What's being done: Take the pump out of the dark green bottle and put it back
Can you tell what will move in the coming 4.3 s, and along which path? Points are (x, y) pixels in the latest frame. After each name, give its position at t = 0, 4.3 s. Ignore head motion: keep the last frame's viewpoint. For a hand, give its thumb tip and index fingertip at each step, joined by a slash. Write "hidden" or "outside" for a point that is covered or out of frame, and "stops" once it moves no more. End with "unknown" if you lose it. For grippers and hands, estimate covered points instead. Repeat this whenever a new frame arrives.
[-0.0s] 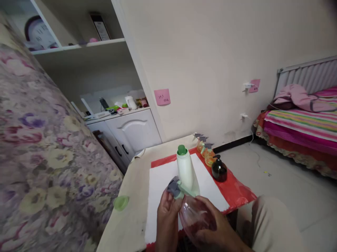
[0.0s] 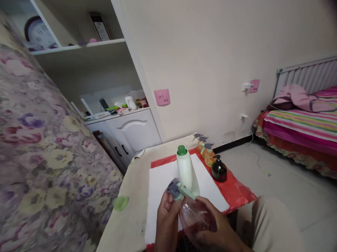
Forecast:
clear pink spray bottle: (196, 217) (135, 167)
dark green round bottle: (220, 172) (223, 182)
left hand: (181, 197)/(175, 182) (207, 192)/(206, 186)
right hand: (200, 238)/(196, 199) (222, 193)/(223, 172)

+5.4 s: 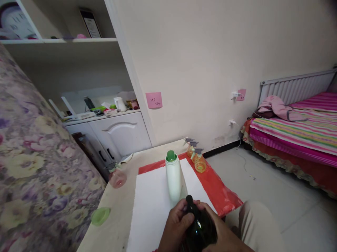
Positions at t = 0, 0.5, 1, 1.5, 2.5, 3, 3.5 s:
black pump with white tube: (190, 204) (188, 200) (189, 205) (191, 204) (177, 196) (164, 199) (142, 199)
left hand: (195, 213)/(197, 204) (197, 217)/(190, 202) (191, 213)/(194, 202) (195, 219)/(191, 204) (181, 200)/(178, 192) (166, 200)/(163, 194) (142, 200)/(142, 194)

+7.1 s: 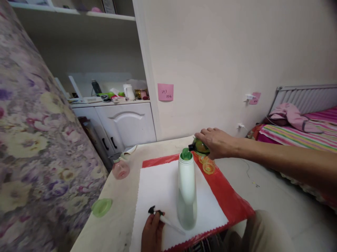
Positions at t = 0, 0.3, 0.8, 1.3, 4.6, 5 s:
dark green round bottle: (202, 146) (202, 145) (202, 144) (201, 144) (196, 137) (200, 144)
right hand: (211, 155)/(197, 139) (210, 153)/(197, 139) (211, 150)/(196, 138) (211, 148)/(195, 139) (198, 149)/(184, 143) (207, 148)/(193, 142)

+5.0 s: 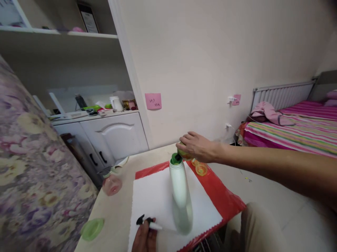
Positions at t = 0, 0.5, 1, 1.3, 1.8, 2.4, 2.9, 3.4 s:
dark green round bottle: (187, 148) (212, 201) (214, 219) (216, 218) (211, 214) (213, 215) stops
black pump with white tube: (148, 223) (142, 205) (175, 189) (178, 190) (197, 200) (200, 195) (200, 196) (202, 193)
left hand: (151, 224)/(148, 220) (143, 203)/(142, 199) (178, 189)/(173, 182) (182, 191)/(176, 183) (204, 205)/(196, 195) (206, 204)/(197, 189) (205, 201)/(191, 183) (207, 200)/(196, 184)
right hand: (193, 151)/(180, 148) (215, 220)/(207, 183) (220, 248)/(209, 198) (221, 247)/(211, 197) (213, 242)/(208, 193) (210, 242)/(208, 193) (212, 243)/(209, 195) (215, 242)/(210, 195)

